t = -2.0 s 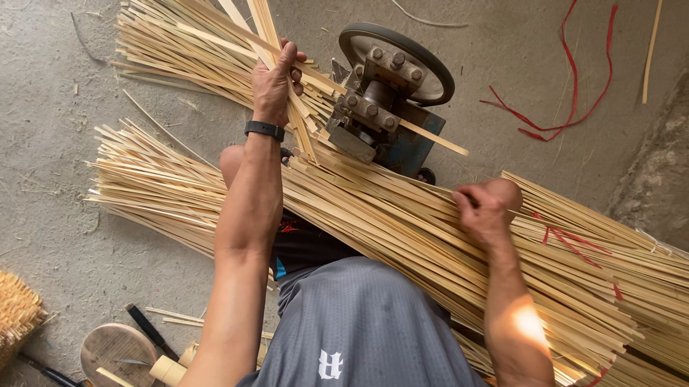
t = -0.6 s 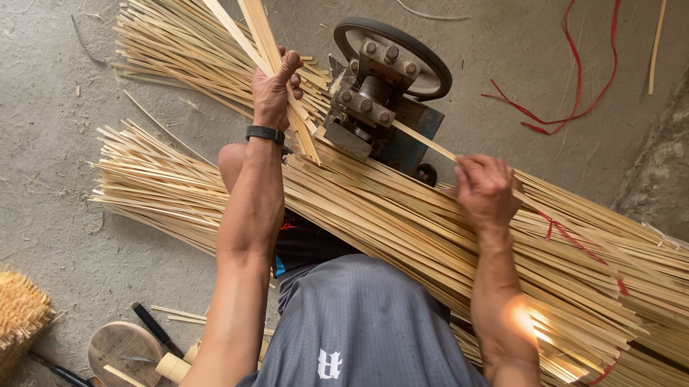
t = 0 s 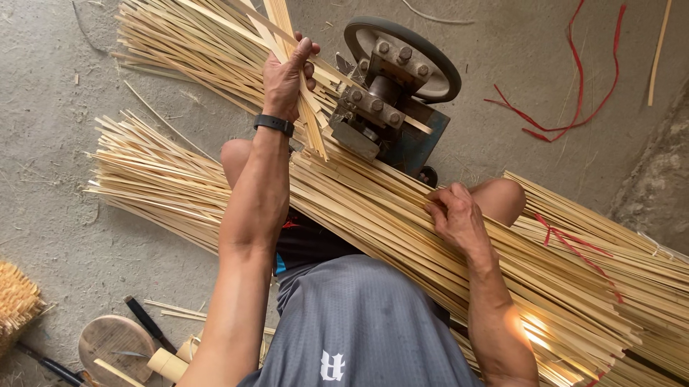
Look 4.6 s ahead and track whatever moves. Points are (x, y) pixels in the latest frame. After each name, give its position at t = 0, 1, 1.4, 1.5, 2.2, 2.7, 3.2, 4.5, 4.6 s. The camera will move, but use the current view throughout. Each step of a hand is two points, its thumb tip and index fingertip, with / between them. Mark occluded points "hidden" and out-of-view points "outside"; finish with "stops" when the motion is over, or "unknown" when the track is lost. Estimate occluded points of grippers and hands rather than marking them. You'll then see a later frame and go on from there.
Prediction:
bunch of split bamboo strips: (291, 59) (281, 58) (279, 56) (277, 55) (278, 54) (281, 58) (155, 134) hidden hidden
thin bamboo strip: hidden hidden (478, 197) (500, 197) hidden hidden hidden hidden hidden
thin bamboo strip: hidden hidden hidden hidden hidden hidden hidden (404, 115) (373, 98)
left hand: (304, 43)/(302, 36) (302, 51)/(296, 51) (297, 45)/(296, 44) (290, 42)/(292, 43) (301, 49)/(294, 49) (298, 47)/(297, 51) (182, 127)/(180, 128) (325, 59)/(328, 52) (323, 59)/(326, 52)
right hand: (429, 204)/(433, 196) (431, 197)/(436, 184) (476, 201)/(476, 198) (505, 200)/(505, 194) (438, 196)/(442, 186) (447, 204)/(451, 193) (468, 220)/(473, 216) (451, 202)/(454, 194) (452, 206)/(452, 202)

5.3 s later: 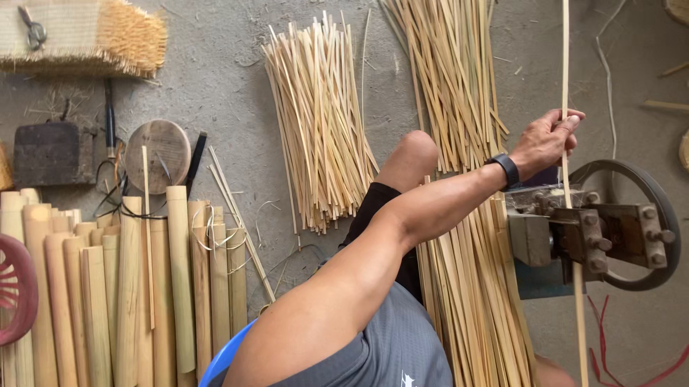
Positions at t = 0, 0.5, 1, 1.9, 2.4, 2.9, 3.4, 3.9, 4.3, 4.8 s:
bunch of split bamboo strips: hidden (586, 144) (573, 133) (564, 147) (565, 143) (558, 128) (547, 131) (551, 141) (564, 146) (547, 122)
thin bamboo strip: hidden hidden hidden hidden hidden outside outside (577, 320) hidden hidden
left hand: (574, 118)/(581, 117) (590, 164)/(581, 169) (575, 135)/(585, 143) (585, 147)/(575, 156) (590, 139)/(583, 149) (587, 111)/(582, 122) (567, 113)/(576, 119) (585, 151)/(573, 143) (593, 145)/(587, 149) (571, 107)/(577, 118)
right hand: (571, 354)/(578, 358) (566, 357)/(573, 356) outside (528, 351)/(529, 352) (511, 367)/(527, 369) outside outside (564, 371)/(581, 374) (528, 362)/(537, 362) outside

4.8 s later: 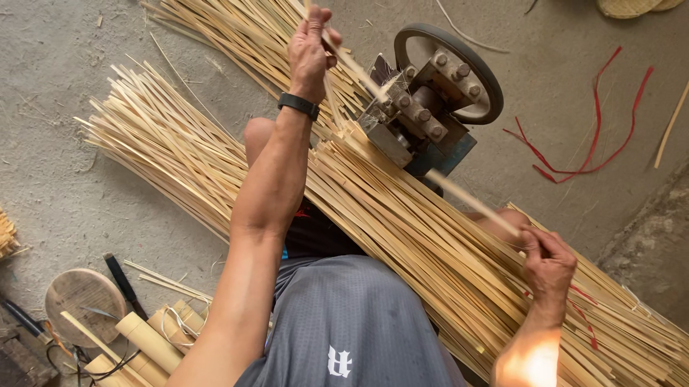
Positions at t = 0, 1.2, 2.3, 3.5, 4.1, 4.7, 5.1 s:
bunch of split bamboo strips: (315, 38) (335, 47) (342, 54) (331, 58) (343, 53) (310, 46) (324, 52)
thin bamboo strip: hidden hidden hidden hidden hidden (532, 241) (516, 211)
left hand: (316, 12)/(334, 16) (347, 28)/(353, 31) (357, 38)/(359, 35) (353, 45)/(346, 43) (357, 38)/(359, 39) (316, 25)/(320, 32) (350, 48)/(335, 37)
right hand: (523, 234)/(522, 232) (476, 227)/(477, 224) (447, 217)/(452, 215) (482, 198)/(492, 189) (463, 222)/(462, 219) (557, 255)/(562, 259) (517, 222)/(522, 213)

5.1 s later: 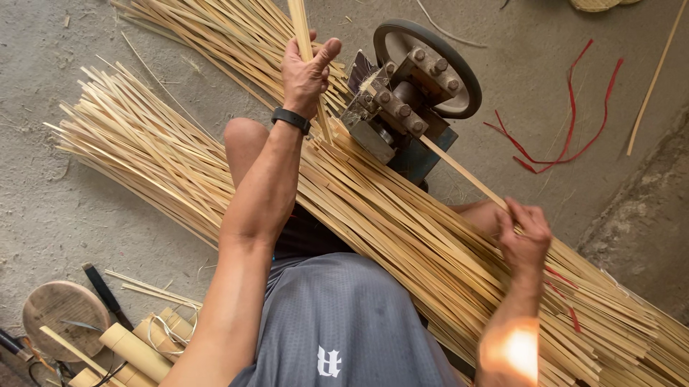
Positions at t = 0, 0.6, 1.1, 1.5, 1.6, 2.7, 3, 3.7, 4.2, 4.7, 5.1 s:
bunch of split bamboo strips: (306, 48) (315, 43) (294, 43) (319, 48) (322, 44) (320, 44) (318, 42) (315, 47) (316, 40) (282, 43) (323, 46)
thin bamboo strip: hidden (485, 217) (480, 188) hidden hidden hidden hidden hidden hidden hidden hidden
thin bamboo strip: hidden hidden hidden hidden hidden hidden (477, 224) (466, 169) hidden hidden hidden
thin bamboo strip: hidden hidden hidden hidden hidden hidden hidden hidden (487, 219) (488, 192) hidden
left hand: (331, 43)/(316, 33) (331, 30)/(332, 35) (294, 10)/(301, 21) (341, 37)/(330, 31) (341, 35)/(336, 32) (340, 34)/(333, 29) (334, 27)/(330, 26) (336, 42)/(325, 35) (331, 24)/(328, 22) (291, 15)/(289, 21) (344, 36)/(335, 30)
right hand: (502, 212)/(506, 203) (490, 226)/(489, 216) (482, 202)/(487, 192) (444, 211)/(444, 207) (457, 215)/(456, 213) (432, 213)/(439, 210) (472, 224)/(475, 221) (454, 190)/(465, 180) (481, 220)/(479, 214) (488, 203)/(492, 192) (437, 211)/(438, 211)

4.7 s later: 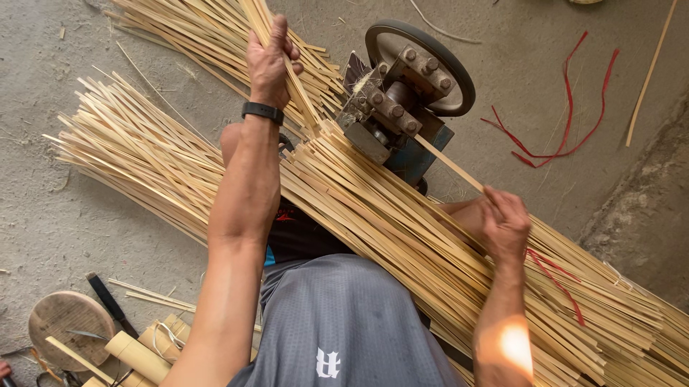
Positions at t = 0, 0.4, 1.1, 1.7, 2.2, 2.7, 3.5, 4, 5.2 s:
bunch of split bamboo strips: (274, 48) (315, 50) (299, 49) (293, 52) (316, 49) (290, 45) (312, 48) (282, 49) (300, 49)
thin bamboo strip: hidden hidden (464, 224) (486, 199) hidden hidden hidden hidden hidden
thin bamboo strip: hidden hidden hidden hidden (459, 218) (514, 212) hidden hidden hidden
left hand: (281, 21)/(280, 26) (335, 40)/(326, 34) (312, 27)/(307, 24) (311, 39)/(305, 33) (336, 43)/(327, 35) (297, 22)/(299, 23) (331, 37)/(323, 24) (292, 24)/(290, 22) (312, 26)/(309, 25)
right hand: (485, 201)/(489, 190) (435, 211)/(436, 210) (459, 225)/(463, 216) (483, 204)/(490, 194) (454, 220)/(455, 214) (519, 226)/(528, 221) (452, 229)/(451, 226) (519, 222)/(523, 216) (504, 226)/(504, 220)

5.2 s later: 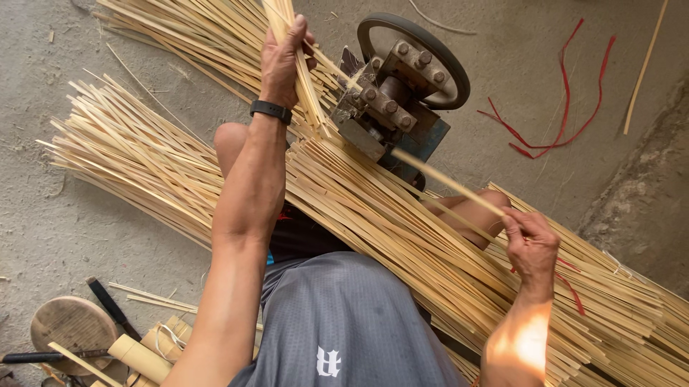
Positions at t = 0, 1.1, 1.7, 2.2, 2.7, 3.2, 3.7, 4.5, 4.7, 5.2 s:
bunch of split bamboo strips: (291, 45) (302, 44) (291, 46) (307, 46) (284, 46) (304, 51) (304, 47) (274, 48) (281, 47) (290, 49)
thin bamboo strip: hidden (511, 210) (440, 141) hidden hidden hidden hidden hidden hidden hidden
thin bamboo strip: hidden hidden hidden hidden (515, 213) (435, 144) hidden hidden hidden hidden
thin bamboo strip: hidden hidden hidden hidden hidden hidden hidden (506, 227) (507, 209) (488, 192)
left hand: (301, 21)/(299, 21) (319, 30)/(311, 26) (309, 34)/(295, 20) (325, 32)/(315, 25) (296, 26)/(289, 22) (328, 47)/(309, 29) (319, 34)/(310, 24) (291, 35)/(279, 31) (303, 43)/(289, 37) (316, 50)/(298, 34)
right hand: (502, 218)/(502, 212) (521, 220)/(524, 217) (434, 204)/(437, 197) (436, 229)/(438, 223) (521, 215)/(522, 217) (438, 204)/(445, 194) (444, 220)/(445, 215) (517, 234)/(520, 230) (523, 226)/(527, 226) (486, 198)/(495, 192)

